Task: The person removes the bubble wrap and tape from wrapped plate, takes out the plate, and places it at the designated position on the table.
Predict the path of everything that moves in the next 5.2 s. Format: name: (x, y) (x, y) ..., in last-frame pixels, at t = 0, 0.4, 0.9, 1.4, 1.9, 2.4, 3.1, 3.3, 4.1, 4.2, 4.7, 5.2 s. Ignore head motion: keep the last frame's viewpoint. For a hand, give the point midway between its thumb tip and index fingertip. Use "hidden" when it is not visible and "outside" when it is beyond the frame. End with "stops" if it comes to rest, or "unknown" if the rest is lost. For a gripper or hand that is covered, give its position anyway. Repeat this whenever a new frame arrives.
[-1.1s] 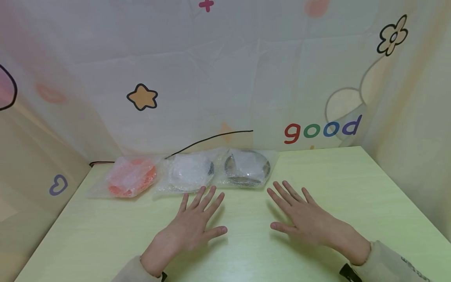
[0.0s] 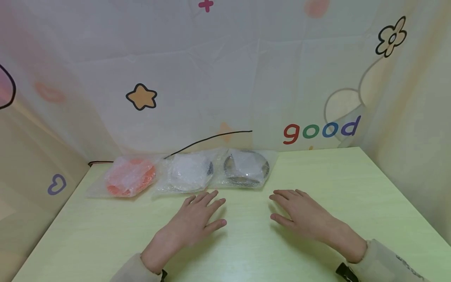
yellow patterned plate with dark rim: (246, 168) (246, 168) (246, 168) (246, 168) (246, 169) (247, 170) (245, 177) (245, 178) (243, 181) (244, 182) (243, 184) (241, 189)
clear bubble wrap sheet: (245, 169) (245, 169) (245, 169) (245, 169) (245, 169) (246, 170) (244, 178) (244, 179) (243, 183) (243, 184) (242, 187) (241, 195)
right hand: (270, 202) (269, 201) (260, 189) (253, 175) (248, 174) (249, 178) (252, 184) (253, 186) (256, 189) (257, 189) (258, 190) (258, 194)

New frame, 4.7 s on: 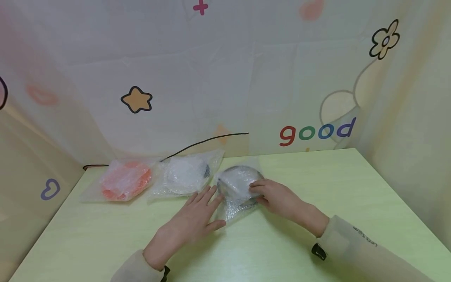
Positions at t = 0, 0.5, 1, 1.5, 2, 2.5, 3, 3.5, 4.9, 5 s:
yellow patterned plate with dark rim: (240, 186) (238, 192) (236, 197) (236, 202) stops
clear bubble wrap sheet: (239, 190) (238, 197) (236, 203) (237, 210) stops
right hand: (255, 192) (255, 197) (254, 199) (254, 204) (254, 205) (257, 205) (257, 208) (257, 209) (259, 204) (258, 203)

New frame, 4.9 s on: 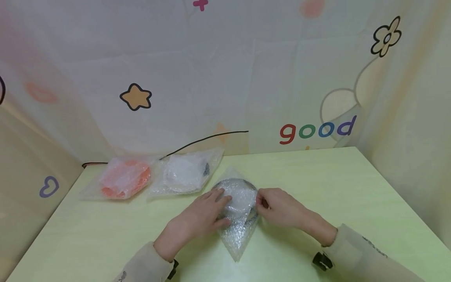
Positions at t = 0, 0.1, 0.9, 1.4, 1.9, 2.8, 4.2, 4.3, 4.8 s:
right hand: (258, 202) (258, 202) (258, 198) (258, 196) (255, 195) (249, 199) (252, 204) stops

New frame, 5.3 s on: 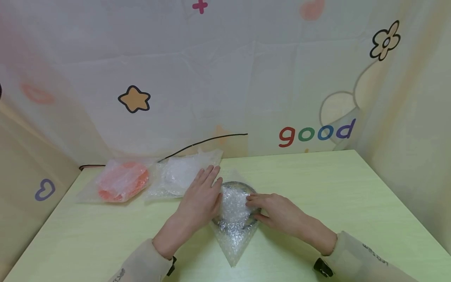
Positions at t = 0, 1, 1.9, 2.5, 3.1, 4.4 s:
clear bubble wrap sheet: (233, 211) (232, 212) (229, 214) (228, 215) (226, 217) (222, 221)
left hand: (224, 183) (215, 189) (212, 190) (212, 197) (205, 205) (198, 214)

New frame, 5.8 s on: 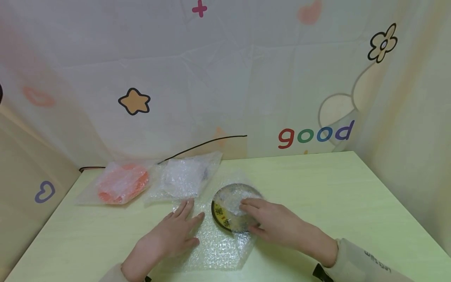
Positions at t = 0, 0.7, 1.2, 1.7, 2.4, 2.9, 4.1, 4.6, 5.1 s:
clear bubble wrap sheet: (222, 222) (223, 223) (225, 223) (226, 222) (228, 219) (230, 217) (233, 218) stops
right hand: (247, 213) (237, 218) (234, 221) (238, 211) (248, 195) (254, 184) (260, 186) (261, 187) (268, 193)

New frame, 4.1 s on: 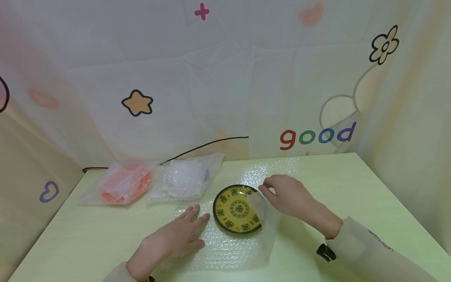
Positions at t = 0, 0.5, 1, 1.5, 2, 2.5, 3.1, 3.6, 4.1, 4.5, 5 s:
clear bubble wrap sheet: (235, 219) (235, 220) (237, 221) (240, 222) (244, 222) stops
right hand: (261, 187) (263, 188) (270, 194) (276, 202) (286, 210) (293, 220) (293, 223) (293, 222) (279, 210) (266, 197) (257, 191)

